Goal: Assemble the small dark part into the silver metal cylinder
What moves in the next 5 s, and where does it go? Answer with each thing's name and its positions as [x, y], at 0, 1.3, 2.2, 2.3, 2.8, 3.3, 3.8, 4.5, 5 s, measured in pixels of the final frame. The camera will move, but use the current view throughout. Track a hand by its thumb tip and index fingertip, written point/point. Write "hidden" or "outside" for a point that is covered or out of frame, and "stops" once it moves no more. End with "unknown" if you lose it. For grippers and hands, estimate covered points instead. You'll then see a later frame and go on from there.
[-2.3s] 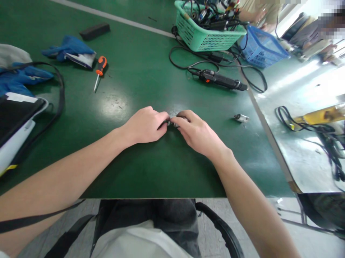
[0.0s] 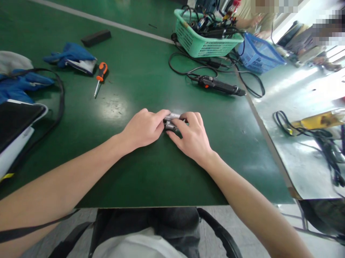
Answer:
small silver metal cylinder: [171, 126] [181, 139] stops
left hand: [162, 120]/[169, 115] [167, 138]/[164, 137] stops
right hand: [172, 130]/[171, 123] [175, 140]/[170, 134] [174, 141]/[171, 135] stops

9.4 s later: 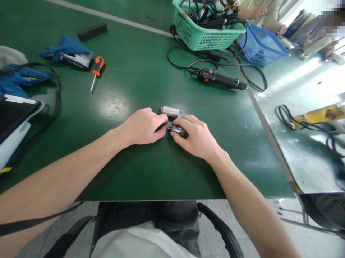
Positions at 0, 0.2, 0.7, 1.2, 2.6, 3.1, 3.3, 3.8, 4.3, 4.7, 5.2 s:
small silver metal cylinder: [177, 129] [177, 129] [177, 128] [177, 129] [177, 129] [177, 129] [177, 129] [185, 133] [229, 114] stops
left hand: [166, 128]/[162, 128] [165, 128]/[162, 127] [165, 129]/[162, 128] [167, 129]/[163, 128] [167, 129]/[164, 129] [168, 129]/[164, 128] [168, 130]/[164, 126] [170, 134]/[163, 125] [167, 130]/[162, 127] [166, 129]/[162, 127] [165, 128]/[161, 127]
right hand: [173, 133]/[171, 128] [174, 133]/[171, 128] [175, 132]/[171, 127] [175, 132]/[171, 127] [174, 132]/[171, 127] [175, 132]/[171, 127] [175, 132]/[170, 126] [186, 135]/[177, 131] [227, 116]/[221, 110] [225, 115]/[228, 101] [168, 118]/[165, 111]

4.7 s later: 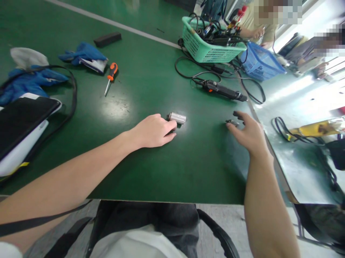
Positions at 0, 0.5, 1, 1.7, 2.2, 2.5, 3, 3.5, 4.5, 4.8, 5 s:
large silver metal cylinder: [177, 118] [176, 119] [184, 131] [184, 132] stops
right hand: [228, 124]/[231, 111] [177, 124]/[173, 117] [184, 136]/[180, 130] [180, 136]/[177, 128] [179, 137]/[177, 130] [179, 137]/[177, 131] stops

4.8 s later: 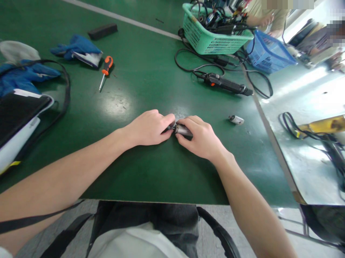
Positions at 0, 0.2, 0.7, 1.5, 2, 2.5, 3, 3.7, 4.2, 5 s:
large silver metal cylinder: [184, 130] [184, 130] [184, 130] [184, 130] [184, 130] [184, 130] [184, 130] [184, 131] [184, 131] [212, 103]
right hand: [180, 134]/[176, 128] [180, 135]/[176, 128] [179, 134]/[176, 128] [179, 135]/[176, 128] [179, 134]/[176, 128] [179, 134]/[175, 127] [179, 134]/[175, 127] [180, 134]/[174, 126] [179, 134]/[173, 126] [209, 106]/[203, 100]

